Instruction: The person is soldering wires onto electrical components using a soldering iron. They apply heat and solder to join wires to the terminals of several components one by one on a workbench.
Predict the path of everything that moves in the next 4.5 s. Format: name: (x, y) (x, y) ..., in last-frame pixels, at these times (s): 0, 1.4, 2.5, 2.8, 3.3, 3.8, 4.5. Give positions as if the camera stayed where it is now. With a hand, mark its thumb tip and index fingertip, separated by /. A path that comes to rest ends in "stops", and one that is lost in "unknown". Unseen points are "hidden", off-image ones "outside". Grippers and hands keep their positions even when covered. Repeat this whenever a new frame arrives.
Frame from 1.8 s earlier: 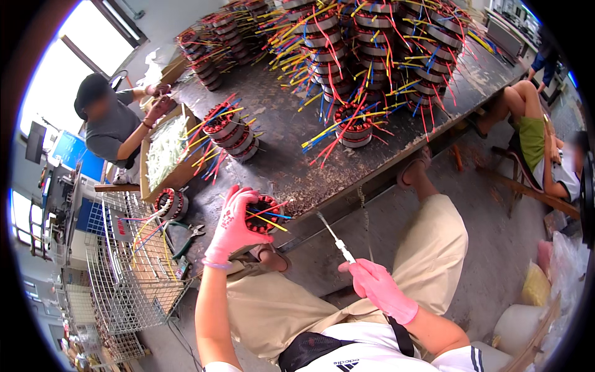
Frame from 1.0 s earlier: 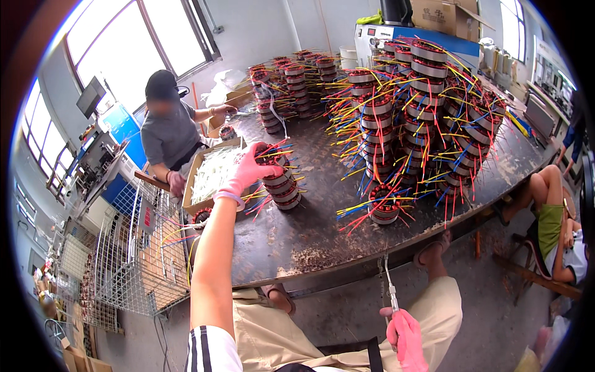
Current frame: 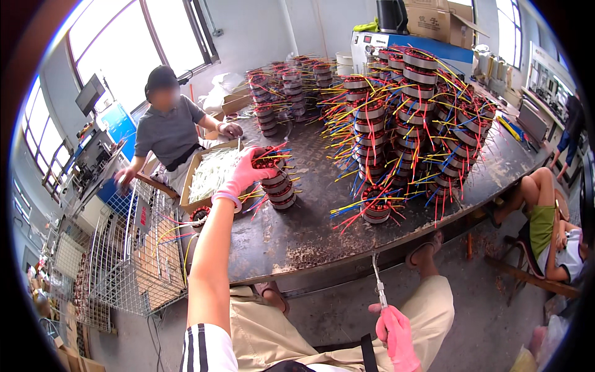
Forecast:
motor stator with colored wires: (376, 199) (381, 198) (276, 252) stops
slim soldering torch: (383, 298) (407, 295) (343, 309) (343, 311) (341, 311) (331, 315) (331, 313)
left hand: (272, 172)/(266, 152) (381, 220)/(369, 180) (289, 271)/(292, 234) (291, 273)/(288, 232) (302, 266)/(286, 230) (281, 274)/(278, 234) (281, 272)/(281, 233)
right hand: (386, 308)/(371, 310) (408, 307)/(392, 306) (346, 319)/(337, 322) (345, 321)/(337, 325) (343, 322)/(334, 325) (334, 325)/(325, 328) (333, 324)/(324, 328)

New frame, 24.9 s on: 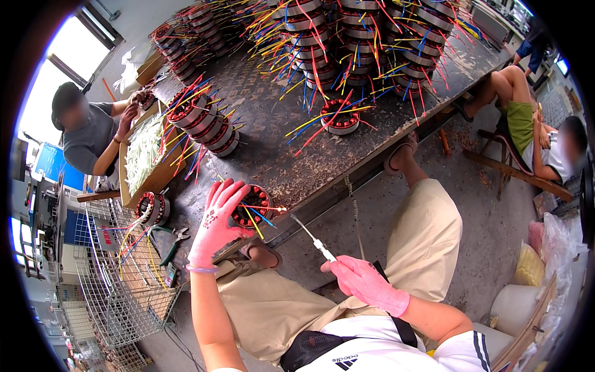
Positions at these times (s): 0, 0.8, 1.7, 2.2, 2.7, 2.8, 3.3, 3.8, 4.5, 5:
motor stator with colored wires: hidden (250, 206) (250, 207) (251, 207) (253, 208) (250, 212) (248, 250) (254, 254) (249, 237) (239, 226)
slim soldering torch: (325, 252) (325, 252) (324, 251) (324, 252) (346, 242) (362, 235) (386, 231) (389, 233) (386, 232) (382, 232)
right hand: (333, 264)/(322, 272) (332, 263)/(322, 271) (331, 264)/(322, 272) (332, 263)/(322, 271) (355, 256)/(342, 262) (371, 250)/(356, 255) (398, 246)/(378, 251) (400, 248)/(380, 253) (398, 246)/(377, 251) (394, 244)/(374, 252)

